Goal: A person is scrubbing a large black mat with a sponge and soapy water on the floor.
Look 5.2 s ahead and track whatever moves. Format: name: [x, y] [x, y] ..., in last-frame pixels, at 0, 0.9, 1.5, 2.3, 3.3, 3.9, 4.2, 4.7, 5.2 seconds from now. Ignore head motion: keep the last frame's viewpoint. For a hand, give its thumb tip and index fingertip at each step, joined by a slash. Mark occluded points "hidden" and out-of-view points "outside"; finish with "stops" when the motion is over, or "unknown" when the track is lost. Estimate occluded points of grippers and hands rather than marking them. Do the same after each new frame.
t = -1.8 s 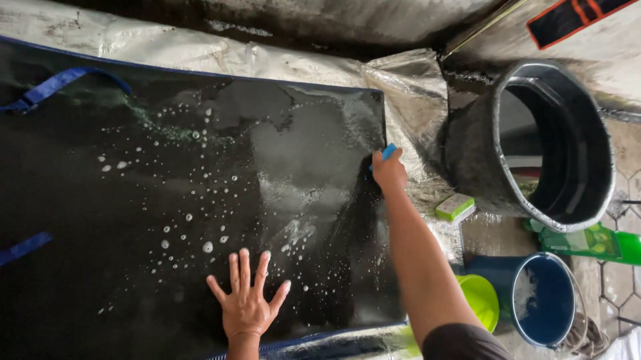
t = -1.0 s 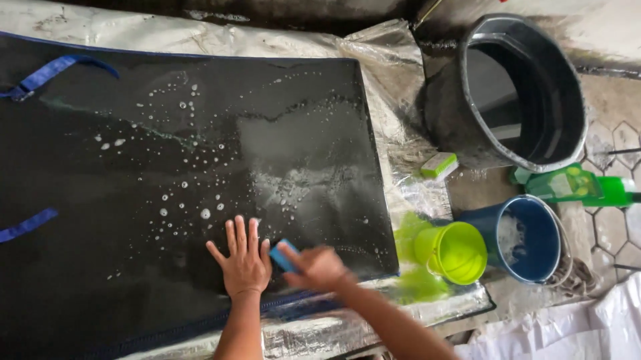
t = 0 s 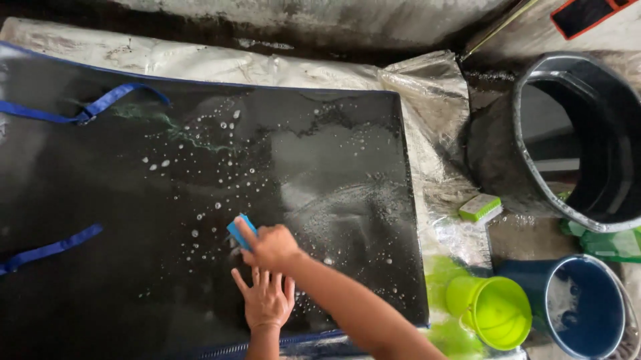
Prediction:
blue scrub brush: [241, 231] [399, 242] [375, 301] [212, 329] [210, 253] [90, 306] [303, 181] [152, 306] [177, 311]
left hand: [290, 275]/[282, 272] [291, 278]/[278, 253] [292, 277]/[280, 255] [130, 350]/[114, 320] [123, 352]/[107, 323] [123, 353]/[107, 323] [122, 354]/[104, 324] stops
right hand: [243, 252]/[238, 219] [396, 262]/[393, 250] [357, 325]/[368, 321] [203, 359]/[219, 315] [204, 263]/[231, 268] [86, 334]/[87, 294] [292, 195]/[309, 198] [147, 301]/[167, 334] [180, 348]/[188, 344]

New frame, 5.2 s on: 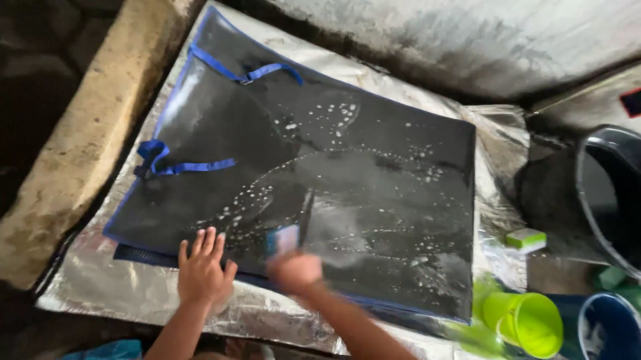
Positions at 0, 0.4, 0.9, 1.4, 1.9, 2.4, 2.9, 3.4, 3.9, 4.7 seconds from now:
blue scrub brush: [282, 241] [441, 255] [299, 233] [298, 207] [389, 193] [339, 182] [295, 246] [452, 293] [460, 301] [500, 338]
left hand: [232, 261]/[221, 237] [233, 263]/[223, 237] [229, 262]/[221, 237] [225, 260]/[217, 235] [228, 262]/[219, 237] [229, 264]/[220, 239] [230, 263]/[220, 237] [232, 262]/[225, 236] [232, 262]/[227, 237] [264, 276]/[248, 249]
right hand: [281, 270]/[282, 271] [435, 258]/[457, 252] [292, 252]/[306, 251] [293, 232]/[300, 231] [377, 200]/[394, 201] [327, 194]/[334, 211] [282, 265]/[292, 280] [442, 301]/[462, 282] [454, 310]/[464, 290] [499, 349]/[516, 330]

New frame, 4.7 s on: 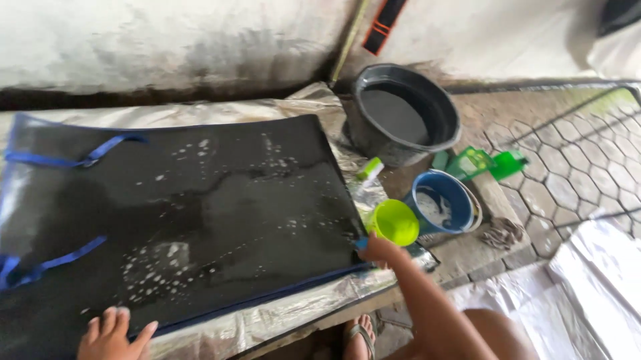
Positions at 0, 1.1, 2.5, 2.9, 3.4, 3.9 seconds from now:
blue scrub brush: [362, 244] [380, 178] [73, 312] [109, 223] outside [87, 341]
left hand: [154, 328]/[125, 315] [73, 354]/[34, 352] [69, 350]/[30, 359] [64, 353]/outside outside outside
right hand: [361, 251]/[371, 231] [385, 189]/[374, 180] [103, 298]/[83, 286] [117, 244]/[120, 221] outside [109, 342]/[79, 338]

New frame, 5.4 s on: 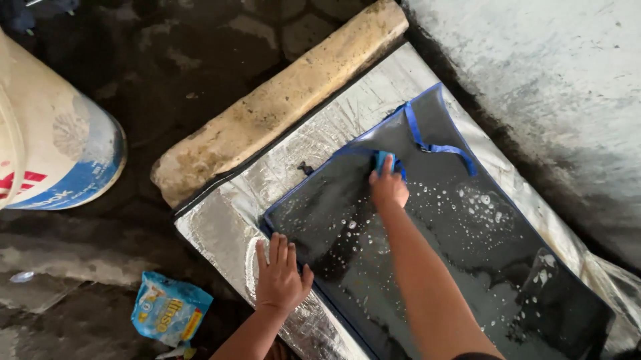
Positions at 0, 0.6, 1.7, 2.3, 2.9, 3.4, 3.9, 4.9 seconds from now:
blue scrub brush: [385, 163] [342, 178] [276, 215] [275, 216] [317, 231] [347, 216] [432, 229] [455, 254]
left hand: [310, 265]/[292, 245] [309, 266]/[293, 245] [308, 268]/[293, 262] [290, 261]/[294, 261] [304, 262]/[295, 247] [309, 264]/[295, 250] [310, 265]/[295, 253] [308, 269]/[295, 258]
right hand: [367, 174]/[384, 157] [340, 196]/[346, 192] [281, 233]/[274, 206] [277, 233]/[275, 207] [325, 241]/[336, 212] [347, 239]/[356, 226] [416, 250]/[418, 253] [432, 262]/[431, 274]

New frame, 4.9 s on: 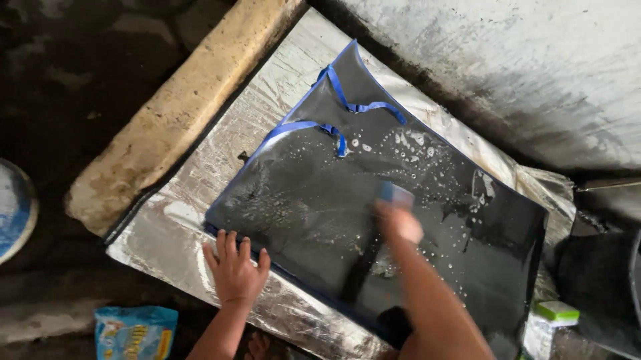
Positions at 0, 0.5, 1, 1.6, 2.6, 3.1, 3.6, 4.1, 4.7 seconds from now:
blue scrub brush: [396, 196] [293, 241] [359, 279] [473, 322] [364, 190] [466, 204] [315, 171] [510, 237] [483, 233]
right hand: [377, 210]/[381, 221] [289, 259]/[305, 234] [361, 305]/[366, 293] [454, 321]/[466, 319] [354, 216]/[354, 222] [454, 206]/[458, 214] [320, 183]/[323, 166] [494, 234]/[504, 236] [464, 236]/[470, 246]

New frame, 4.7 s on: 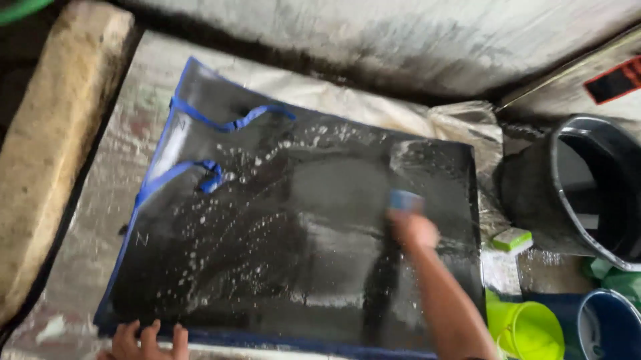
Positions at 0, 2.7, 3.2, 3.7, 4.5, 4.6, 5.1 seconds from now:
blue scrub brush: [405, 202] [575, 359] [540, 315] [504, 271] [219, 164] [191, 183] [176, 172]
right hand: [386, 213]/[399, 219] outside [550, 323]/[552, 324] [513, 287]/[503, 274] [217, 183]/[215, 166] [202, 208]/[199, 194] [183, 192]/[176, 177]

